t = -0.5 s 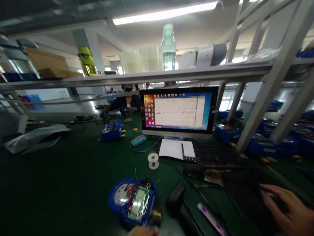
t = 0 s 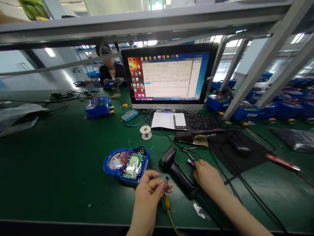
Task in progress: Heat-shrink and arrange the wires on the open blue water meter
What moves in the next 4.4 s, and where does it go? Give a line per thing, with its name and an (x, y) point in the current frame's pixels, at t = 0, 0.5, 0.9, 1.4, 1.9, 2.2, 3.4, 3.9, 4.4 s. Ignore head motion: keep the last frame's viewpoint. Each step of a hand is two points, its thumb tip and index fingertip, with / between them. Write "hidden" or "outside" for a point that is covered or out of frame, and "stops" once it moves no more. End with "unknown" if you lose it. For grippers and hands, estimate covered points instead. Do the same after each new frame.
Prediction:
purple lighter: (193, 166) (185, 196) (177, 201) (178, 202) (190, 167) (188, 165) stops
yellow and green clip leads: (167, 203) (166, 207) (165, 209) (166, 210) (167, 207) (167, 207) (198, 182) (192, 165) (179, 168)
left hand: (167, 182)/(158, 177) (169, 187)/(160, 184) (168, 189)/(156, 183) (169, 190)/(157, 185) (167, 190)/(155, 192) (166, 193)/(155, 196) (141, 209)/(139, 212) (111, 179)/(100, 164) (118, 157)/(118, 165)
right hand: (199, 170)/(195, 169) (182, 176)/(182, 207) (174, 185)/(174, 208) (176, 186)/(180, 212) (192, 167)/(189, 167) (168, 203)/(164, 196) (196, 199)/(188, 190) (193, 167)/(194, 160) (163, 188)/(162, 172)

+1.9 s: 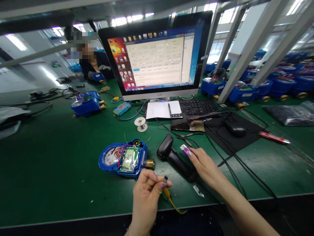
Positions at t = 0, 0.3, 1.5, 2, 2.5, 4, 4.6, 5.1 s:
open blue water meter with LCD board: (124, 159) (124, 159) (124, 159) (124, 159) (124, 159) (124, 166) (116, 169) (119, 168)
yellow and green clip leads: (167, 194) (167, 193) (195, 166) (189, 150) (168, 157) stops
left hand: (166, 178)/(154, 182) (165, 181)/(155, 185) (142, 199)/(138, 204) (108, 175)/(93, 161) (111, 152)/(113, 160) (104, 164)/(105, 169) (107, 170)/(107, 173) (109, 173)/(112, 178)
right hand: (190, 153)/(187, 152) (168, 190)/(164, 183) (195, 182)/(187, 174) (191, 152)/(192, 146) (162, 176)/(159, 162) (111, 225)/(95, 210) (118, 161)/(115, 161) (118, 155)/(115, 160)

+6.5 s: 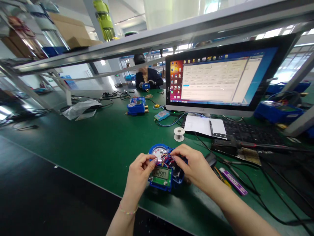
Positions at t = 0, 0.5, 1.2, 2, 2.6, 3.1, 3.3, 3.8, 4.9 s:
open blue water meter with LCD board: (164, 168) (164, 167) (166, 166) (165, 167) (166, 166) (166, 166) (166, 167) (166, 167) (171, 165)
purple lighter: (233, 182) (233, 182) (233, 182) (233, 182) (233, 182) (233, 182) (233, 182) (233, 182) (232, 169)
left hand: (156, 160)/(156, 161) (158, 152)/(157, 153) (158, 168)/(163, 163) (160, 165)/(159, 163) (158, 152)/(160, 156) (155, 154)/(158, 156) (157, 154)/(160, 156) (160, 157)/(163, 156) (163, 160)/(162, 162)
right hand: (175, 156)/(171, 157) (165, 159)/(161, 149) (170, 152)/(164, 151) (168, 155)/(174, 165) (166, 156)/(166, 155) (168, 153)/(166, 155) (166, 155)/(166, 155) (167, 155)/(159, 155) (240, 180)/(237, 176)

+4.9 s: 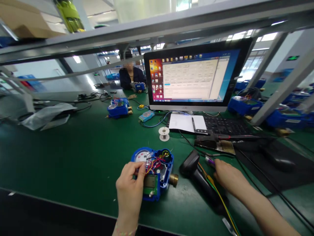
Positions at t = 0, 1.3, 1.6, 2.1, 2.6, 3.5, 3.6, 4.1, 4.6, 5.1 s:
purple lighter: (212, 162) (171, 174) stops
left hand: (144, 166)/(144, 168) (150, 167)/(152, 171) stops
right hand: (219, 171)/(216, 168) (165, 161)/(169, 178) (166, 161)/(169, 178) (166, 162)/(170, 178) (165, 162)/(170, 180) (163, 162)/(170, 181) (163, 159)/(171, 180) (163, 163)/(170, 181) (163, 163)/(170, 179) (163, 161)/(171, 180)

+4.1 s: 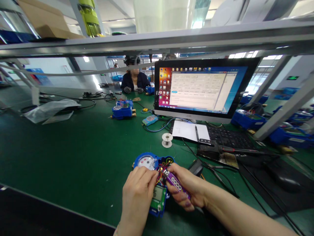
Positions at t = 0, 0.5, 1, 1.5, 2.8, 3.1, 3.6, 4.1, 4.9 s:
purple lighter: (177, 184) (176, 184) (176, 183) (176, 185) (171, 157) (167, 157) (165, 164) (164, 171) (173, 193)
left hand: (156, 174)/(157, 177) (156, 175)/(157, 177) (156, 175)/(157, 176) (156, 175)/(157, 177) (149, 165)/(150, 162) (150, 164)/(151, 166) (149, 164)/(151, 168) (150, 165)/(149, 171) (139, 184)/(145, 157)
right hand: (168, 171)/(176, 190) (168, 170)/(175, 188) (168, 168)/(176, 189) (169, 169)/(175, 188) (163, 162)/(159, 161) (159, 164)/(157, 165) (166, 165)/(157, 167) (161, 163)/(157, 165) unknown

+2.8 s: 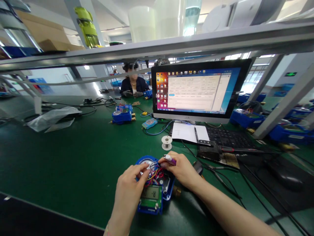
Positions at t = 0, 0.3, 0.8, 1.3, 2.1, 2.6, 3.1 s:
open blue water meter with LCD board: (155, 180) (155, 181) (155, 181) (154, 182) (155, 177) (164, 181) (162, 178)
purple lighter: (170, 160) (166, 160) (164, 167) (163, 174) (173, 196) (180, 212) (176, 186)
left hand: (148, 169)/(149, 166) (149, 167)/(150, 170) (148, 167)/(150, 171) (149, 168)/(149, 175) (139, 188)/(145, 161) (153, 181)/(149, 165) (156, 188)/(149, 166)
right hand: (162, 165)/(158, 164) (158, 167)/(156, 168) (166, 168)/(156, 171) (160, 166)/(156, 168) unknown

